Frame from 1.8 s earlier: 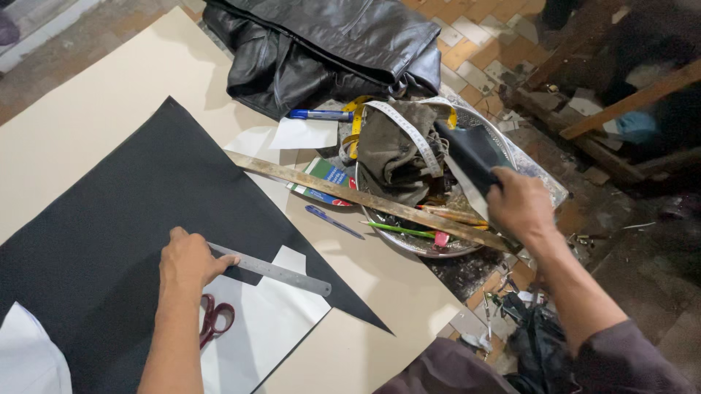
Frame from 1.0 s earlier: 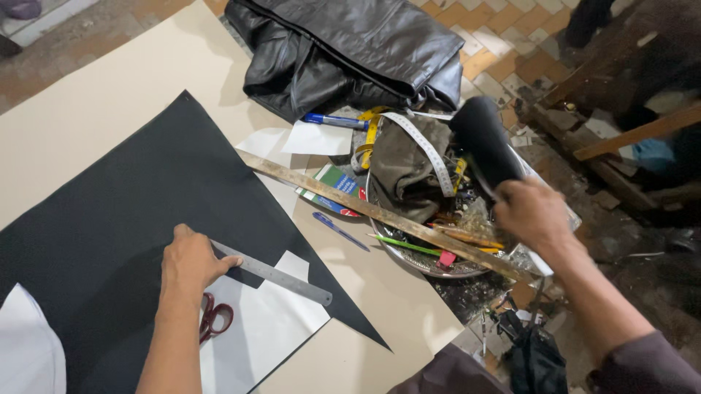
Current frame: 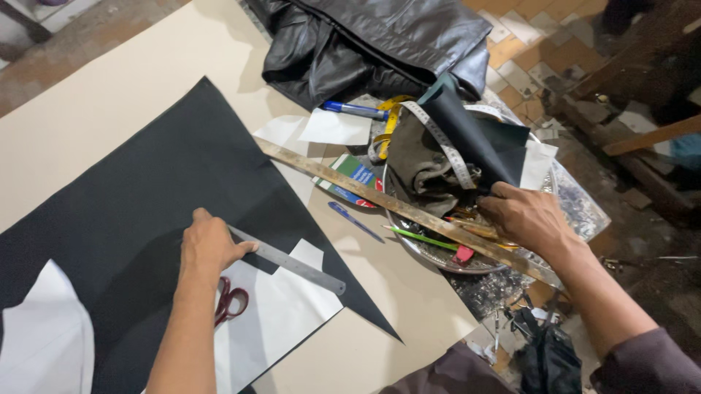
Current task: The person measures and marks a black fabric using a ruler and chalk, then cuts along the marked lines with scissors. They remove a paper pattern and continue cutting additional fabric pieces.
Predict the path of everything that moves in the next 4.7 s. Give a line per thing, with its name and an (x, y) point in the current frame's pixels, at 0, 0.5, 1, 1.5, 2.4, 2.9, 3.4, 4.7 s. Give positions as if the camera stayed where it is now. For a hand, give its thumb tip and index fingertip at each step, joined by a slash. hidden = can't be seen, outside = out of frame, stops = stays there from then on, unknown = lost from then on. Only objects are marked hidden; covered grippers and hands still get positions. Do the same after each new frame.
steel ruler: (287, 262) (285, 266) (289, 272) (254, 256) (261, 261) (264, 264) (270, 259) (302, 209)
left hand: (256, 248)/(222, 240) (247, 258)/(222, 241) (248, 260)/(220, 241) (205, 227)/(210, 225) (207, 217)/(210, 212) (207, 214)/(213, 209) (258, 310)/(258, 308) (305, 318)/(293, 282)
right hand: (493, 215)/(483, 203) (494, 221)/(468, 204) unknown

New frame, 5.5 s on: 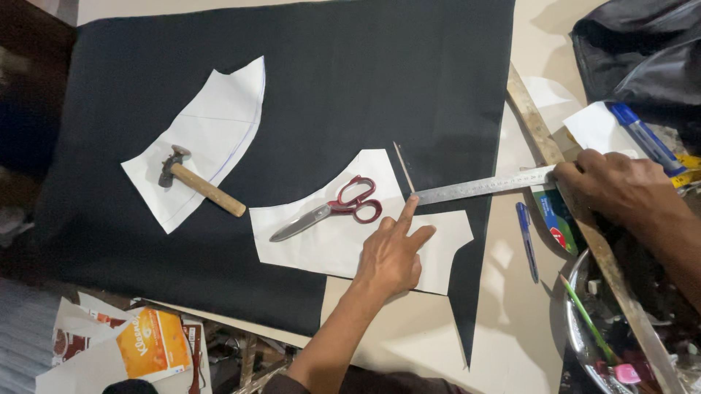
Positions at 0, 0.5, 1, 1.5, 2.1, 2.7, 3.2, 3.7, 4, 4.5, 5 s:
steel ruler: (495, 185) (492, 185) (504, 187) (501, 188) (530, 183) (519, 180) (519, 181) (516, 181) (514, 181) stops
left hand: (407, 259)/(431, 231) (405, 256)/(430, 232) (403, 232)/(420, 202) (434, 189)/(443, 190) (440, 189)/(467, 197) (431, 191)/(464, 192) (413, 197)/(469, 193) (409, 195)/(475, 194) (406, 196)/(474, 193) (411, 193)/(472, 192) (457, 191)/(459, 198)
right hand: (583, 180)/(568, 169) (576, 180)/(577, 171) (581, 191)/(585, 177) (581, 193)/(583, 177) (407, 287)/(406, 242) (410, 281)/(432, 233) (412, 284)/(436, 238) (412, 285)/(435, 212) (412, 285)/(432, 209) (410, 285)/(431, 207) (411, 285)/(423, 209)

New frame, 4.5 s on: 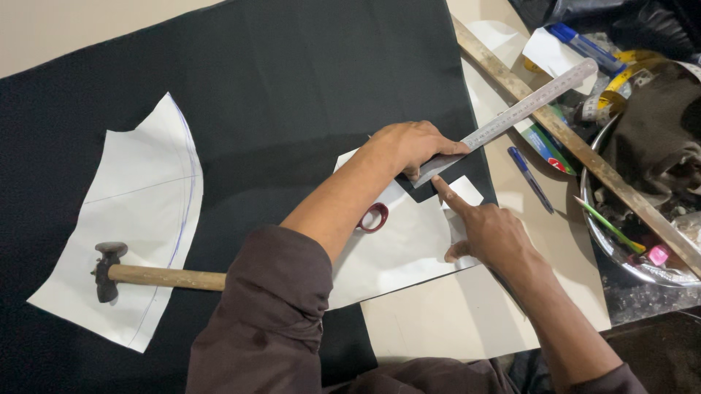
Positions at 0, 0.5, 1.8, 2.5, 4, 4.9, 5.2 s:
steel ruler: (505, 121) (508, 122) (505, 126) (504, 126) (510, 319) (536, 220) (558, 232)
left hand: (410, 175)/(470, 151) (461, 155)/(460, 161) (443, 166)/(468, 156) (444, 160)/(473, 151) (454, 358)/(447, 335) (399, 272)/(406, 246) (432, 255)/(424, 246)
right hand: (451, 263)/(438, 180) (452, 262)/(432, 185) (426, 192)/(416, 185) (474, 186)/(468, 175) (507, 300)/(490, 290) (580, 244)/(581, 227) (587, 243)/(590, 225)

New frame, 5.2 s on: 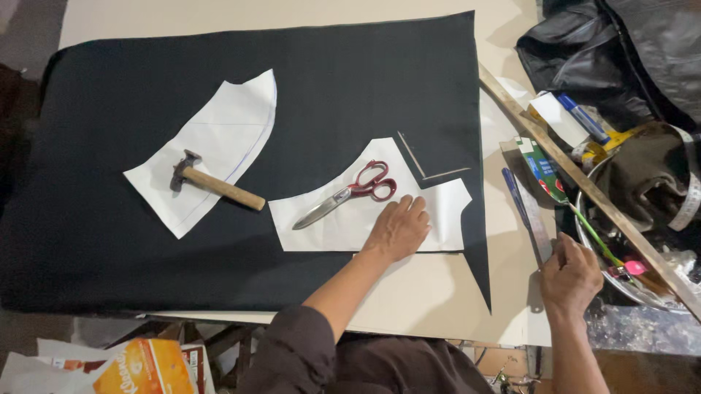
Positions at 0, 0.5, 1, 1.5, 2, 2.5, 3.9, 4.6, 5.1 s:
steel ruler: (535, 235) (549, 218) stops
red-handled scissors: (349, 193) (349, 193) (349, 193) (349, 193) (349, 193) (342, 171) (470, 311) (466, 291) (465, 269)
wooden-handled hammer: (217, 186) (217, 186) (217, 186) (190, 177) (361, 223) (347, 210) stops
left hand: (427, 228)/(421, 220) (439, 231)/(439, 191) (443, 227)/(450, 190) (446, 219)/(446, 183) (460, 226)/(461, 192) (453, 224)/(457, 187) (453, 225)/(464, 194) (448, 222)/(462, 195) (448, 220)/(462, 195)
right hand: (558, 250)/(562, 235) (438, 201)/(425, 188) (375, 173)/(362, 169) (212, 207)/(214, 180) (366, 218)/(364, 200) (369, 207)/(363, 191) (462, 359)/(459, 347) (440, 318)/(451, 347) (438, 294)/(444, 323)

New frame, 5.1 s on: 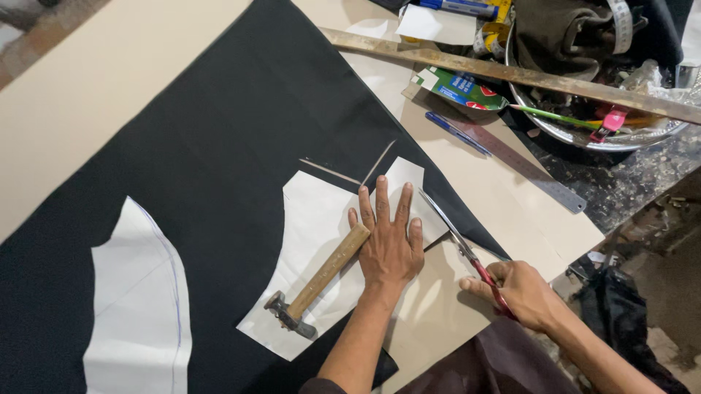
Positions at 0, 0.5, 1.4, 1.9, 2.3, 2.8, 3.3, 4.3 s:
red-handled scissors: (469, 254) (455, 258) (419, 263) (413, 261) (410, 259) (430, 284) (468, 249) (469, 215)
left hand: (417, 220)/(409, 185) (414, 219)/(407, 184) (412, 215)/(406, 185) (403, 212)/(401, 183) (402, 213)/(397, 183) (408, 220)/(398, 185) (411, 227)/(398, 191) (421, 230)/(402, 197)
right hand: (464, 288)/(490, 305) (448, 284)/(458, 303) (418, 268)/(425, 298) (414, 250)/(417, 283) (416, 249)/(410, 276) (435, 262)/(426, 286) (496, 237)/(498, 267) (476, 226)/(507, 232)

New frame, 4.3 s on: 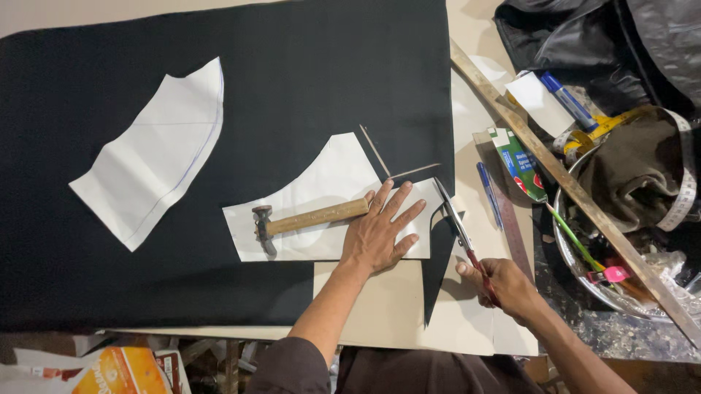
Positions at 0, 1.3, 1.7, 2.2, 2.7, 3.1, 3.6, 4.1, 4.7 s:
red-handled scissors: (464, 243) (466, 222) (479, 211) (508, 158) (499, 153) (502, 151) (494, 153) (478, 153) (475, 152)
left hand: (417, 235)/(423, 202) (413, 231)/(425, 198) (430, 225)/(439, 191) (426, 238)/(427, 200) (436, 245)/(435, 206) (439, 242)/(440, 205) (438, 241)/(439, 204) (436, 241)/(432, 208) (436, 241)/(432, 214)
right hand: (457, 265)/(476, 289) (451, 241)/(473, 263) (479, 240)/(492, 264) (535, 177)/(554, 180) (529, 156)/(544, 157) (527, 157)/(533, 148) (528, 151)/(524, 154) (508, 165)/(507, 159) (513, 171)/(522, 149)

